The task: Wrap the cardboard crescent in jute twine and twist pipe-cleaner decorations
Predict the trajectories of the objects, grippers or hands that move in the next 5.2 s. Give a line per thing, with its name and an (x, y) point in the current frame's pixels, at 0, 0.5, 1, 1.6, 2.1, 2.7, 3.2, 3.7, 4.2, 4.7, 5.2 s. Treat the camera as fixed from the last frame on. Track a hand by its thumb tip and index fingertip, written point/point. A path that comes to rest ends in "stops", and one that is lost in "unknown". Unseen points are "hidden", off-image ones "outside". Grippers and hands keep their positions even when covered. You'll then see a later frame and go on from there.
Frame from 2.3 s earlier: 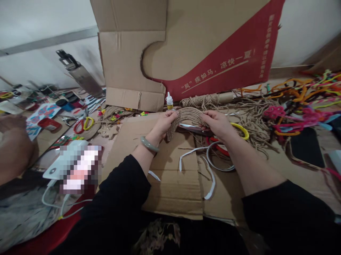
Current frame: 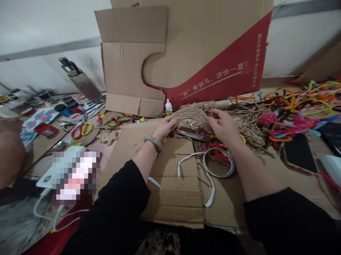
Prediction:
twine-covered cardboard crescent: (191, 115) (192, 111) (191, 114) (190, 120) (191, 123) (190, 125) (203, 98) (193, 115) (186, 123) stops
left hand: (180, 117)/(177, 122) (179, 117)/(176, 122) (182, 120)/(177, 121) (186, 125)/(183, 114) (182, 120)/(178, 120) (182, 120)/(179, 120) (187, 96)/(187, 97) (185, 112)/(183, 112) (182, 118)/(179, 118) stops
right hand: (208, 117)/(208, 111) (204, 118)/(205, 115) (199, 122)/(201, 118) (205, 117)/(200, 114) (200, 119)/(206, 126) (208, 112)/(211, 117) (159, 159)/(157, 151) (161, 159)/(168, 157) (193, 127)/(189, 126) (203, 120)/(206, 111) (202, 119)/(204, 118)

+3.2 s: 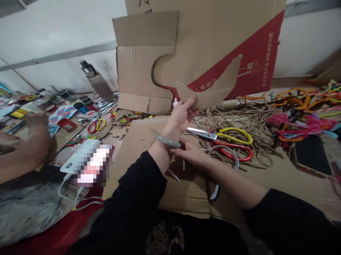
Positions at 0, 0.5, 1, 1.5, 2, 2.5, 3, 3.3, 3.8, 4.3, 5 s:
twine-covered cardboard crescent: (210, 96) (200, 113) (193, 121) (194, 122) (195, 121) (195, 122) (191, 118) (190, 117) (201, 109) (199, 114) (199, 116)
left hand: (194, 95)/(195, 96) (193, 110)/(190, 110) (189, 115)/(186, 116) (189, 115)/(186, 116) (187, 115)/(185, 114) (187, 114)/(185, 115) (186, 113)/(184, 111) (185, 117)/(185, 109) (188, 114)/(187, 113) (184, 112)/(185, 114) (187, 114)/(187, 115)
right hand: (167, 151)/(165, 146) (169, 153)/(175, 153) (200, 124)/(196, 124) (210, 118)/(212, 110) (208, 117)/(210, 116) (206, 118)/(208, 118) (205, 121)/(204, 118) (208, 117)/(205, 116) (213, 115)/(215, 109) (210, 117)/(207, 112) (209, 118)/(207, 111)

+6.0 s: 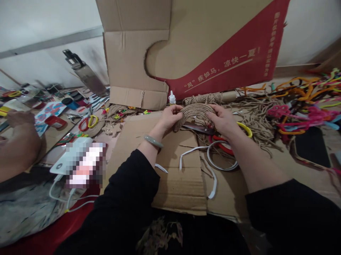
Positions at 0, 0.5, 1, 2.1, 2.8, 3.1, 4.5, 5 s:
twine-covered cardboard crescent: (196, 110) (196, 110) (193, 105) (197, 110) (192, 118) (194, 117) (189, 111) (191, 111)
left hand: (182, 116)/(184, 110) (184, 112)/(184, 111) (180, 111)/(179, 110) (184, 111)/(182, 109) (184, 114)/(183, 114) (184, 114)/(183, 115) (178, 109)/(178, 112) (179, 108)/(179, 112)
right hand: (205, 114)/(202, 107) (206, 113)/(202, 107) (206, 111)/(202, 109) (162, 147)/(153, 138) (202, 116)/(198, 114) (203, 113)/(197, 112) (201, 114)/(196, 114) (204, 111)/(200, 114)

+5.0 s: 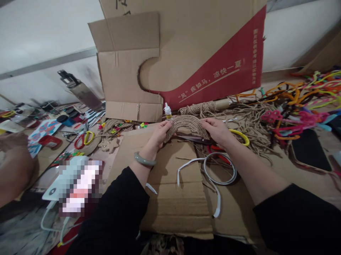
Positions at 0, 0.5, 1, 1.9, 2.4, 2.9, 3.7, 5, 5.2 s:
twine-covered cardboard crescent: (186, 123) (186, 116) (188, 113) (186, 113) (189, 113) (190, 113) (186, 116) (190, 114) (191, 113)
left hand: (174, 121)/(174, 124) (172, 118)/(171, 125) (176, 123)/(172, 123) (175, 122)/(171, 125) (176, 122)/(172, 126) (176, 125)/(174, 125) (174, 127)/(170, 117) (179, 127)/(172, 114) (176, 123)/(172, 117)
right hand: (199, 122)/(196, 124) (199, 123)/(197, 124) (200, 120)/(201, 123) (197, 124)/(198, 120) (198, 123)/(198, 119) (200, 122)/(201, 119) (196, 124)/(194, 120) (198, 122)/(200, 118) (200, 121)/(202, 117)

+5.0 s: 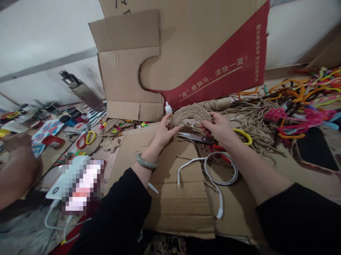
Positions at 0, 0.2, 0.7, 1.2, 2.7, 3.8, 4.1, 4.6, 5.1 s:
left hand: (180, 127)/(173, 113) (177, 122)/(173, 116) (179, 125)/(175, 119) (179, 124)/(175, 130) (180, 125)/(175, 125) stops
right hand: (200, 121)/(202, 116) (202, 120)/(204, 115) (201, 120)/(203, 116) (202, 119)/(206, 115) (199, 122)/(199, 118) (197, 124)/(199, 122) (200, 119)/(201, 120) (209, 112)/(205, 116) (208, 112)/(207, 120)

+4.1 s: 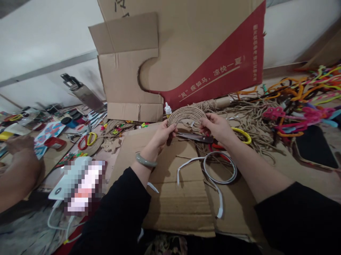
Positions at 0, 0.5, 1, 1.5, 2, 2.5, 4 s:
twine-covered cardboard crescent: (188, 113) (190, 116) (190, 116) (174, 110) (165, 118) (160, 119) (156, 123)
large red and yellow scissors: (211, 140) (211, 140) (211, 140) (211, 140) (214, 140) hidden (207, 147)
left hand: (178, 124)/(174, 125) (179, 126)/(175, 127) (179, 126)/(174, 127) (189, 126)/(185, 130) (181, 122)/(175, 125) (175, 120)/(172, 121) (175, 128)/(174, 124)
right hand: (199, 119)/(200, 119) (208, 112)/(204, 116) (207, 112)/(206, 120) (193, 123)/(193, 123) (224, 146)/(221, 140) unknown

